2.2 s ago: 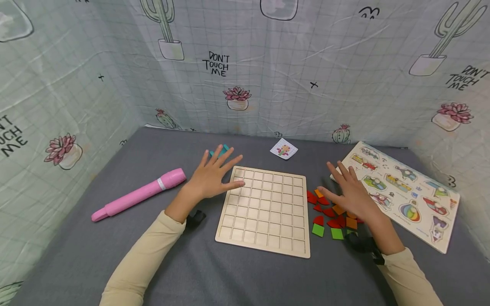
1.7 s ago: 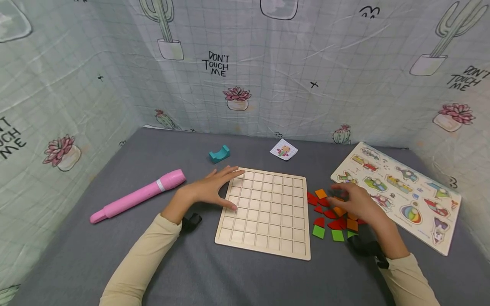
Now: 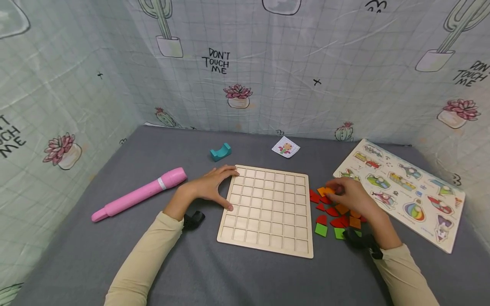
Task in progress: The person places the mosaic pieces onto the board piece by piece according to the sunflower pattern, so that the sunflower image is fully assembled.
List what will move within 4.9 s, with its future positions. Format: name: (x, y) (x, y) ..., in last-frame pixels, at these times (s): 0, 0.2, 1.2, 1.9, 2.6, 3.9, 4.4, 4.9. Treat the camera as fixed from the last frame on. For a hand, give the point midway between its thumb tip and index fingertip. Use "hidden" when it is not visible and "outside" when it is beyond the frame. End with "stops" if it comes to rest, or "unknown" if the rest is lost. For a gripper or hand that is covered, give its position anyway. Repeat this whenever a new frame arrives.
orange square tile: (329, 190) (323, 189) (283, 187) (270, 184) stops
right hand: (325, 191) (318, 189) (280, 187) (269, 185) (267, 185) (309, 199) (319, 210) (319, 211)

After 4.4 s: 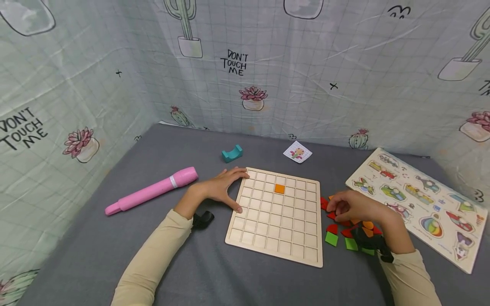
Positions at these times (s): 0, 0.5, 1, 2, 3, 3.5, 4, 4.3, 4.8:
red triangle tile: (332, 216) (332, 216) (333, 214) (313, 204) (292, 190) stops
right hand: (331, 218) (331, 219) (331, 218) (309, 208) (290, 191) (290, 193) (288, 195) (288, 194) (298, 197)

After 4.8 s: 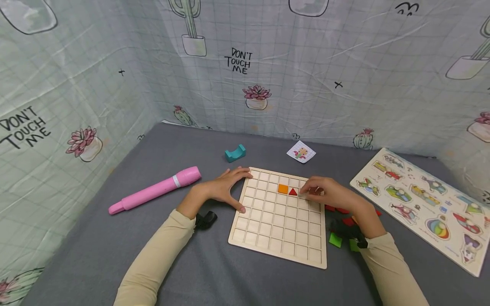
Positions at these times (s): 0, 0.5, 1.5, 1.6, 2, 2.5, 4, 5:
red triangle tile: (329, 196) (329, 196) (329, 196) (329, 196) (329, 195) (330, 194) (298, 191) (275, 187)
right hand: (302, 197) (321, 199) (325, 198) (325, 198) (325, 198) (326, 197) (296, 193) (270, 191)

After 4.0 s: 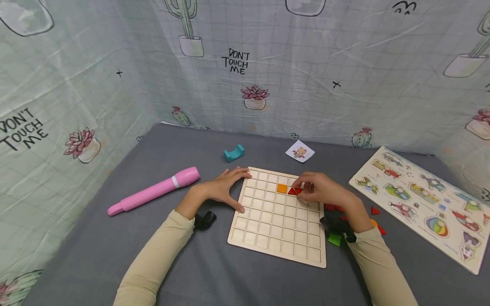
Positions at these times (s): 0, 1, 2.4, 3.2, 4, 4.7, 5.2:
red triangle tile: (297, 190) (274, 187) stops
orange round tile: (374, 223) (374, 223) (374, 223) (374, 223) (374, 223) (372, 224) (365, 217)
right hand: (295, 193) (269, 190) (284, 192) (319, 196) (357, 212) (372, 223) (364, 217)

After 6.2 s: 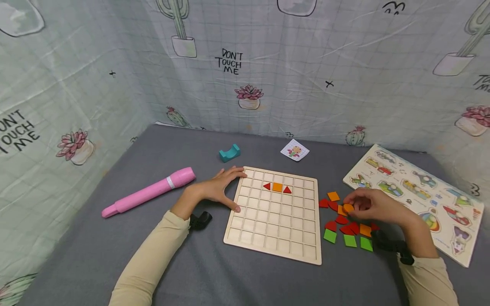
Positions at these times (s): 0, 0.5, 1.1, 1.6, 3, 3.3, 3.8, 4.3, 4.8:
orange round tile: (348, 208) (329, 201) (304, 199) (287, 200) (276, 197) stops
right hand: (348, 210) (327, 203) (302, 202) (285, 203) (284, 199) (299, 197) (322, 200) (337, 200) (333, 199)

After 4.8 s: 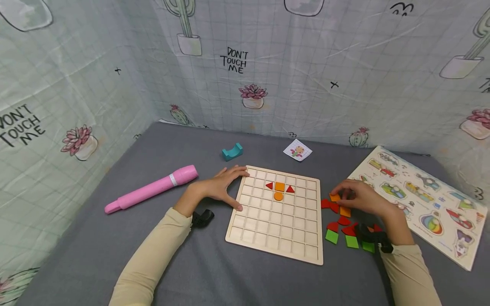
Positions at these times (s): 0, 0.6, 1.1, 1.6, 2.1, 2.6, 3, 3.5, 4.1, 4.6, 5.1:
orange square tile: (335, 197) (332, 197) (318, 200) (301, 204) (295, 202) (290, 199) stops
right hand: (335, 200) (331, 199) (316, 204) (298, 206) (293, 205) (289, 203) (289, 204) (297, 203) (329, 198) (343, 211) (340, 207)

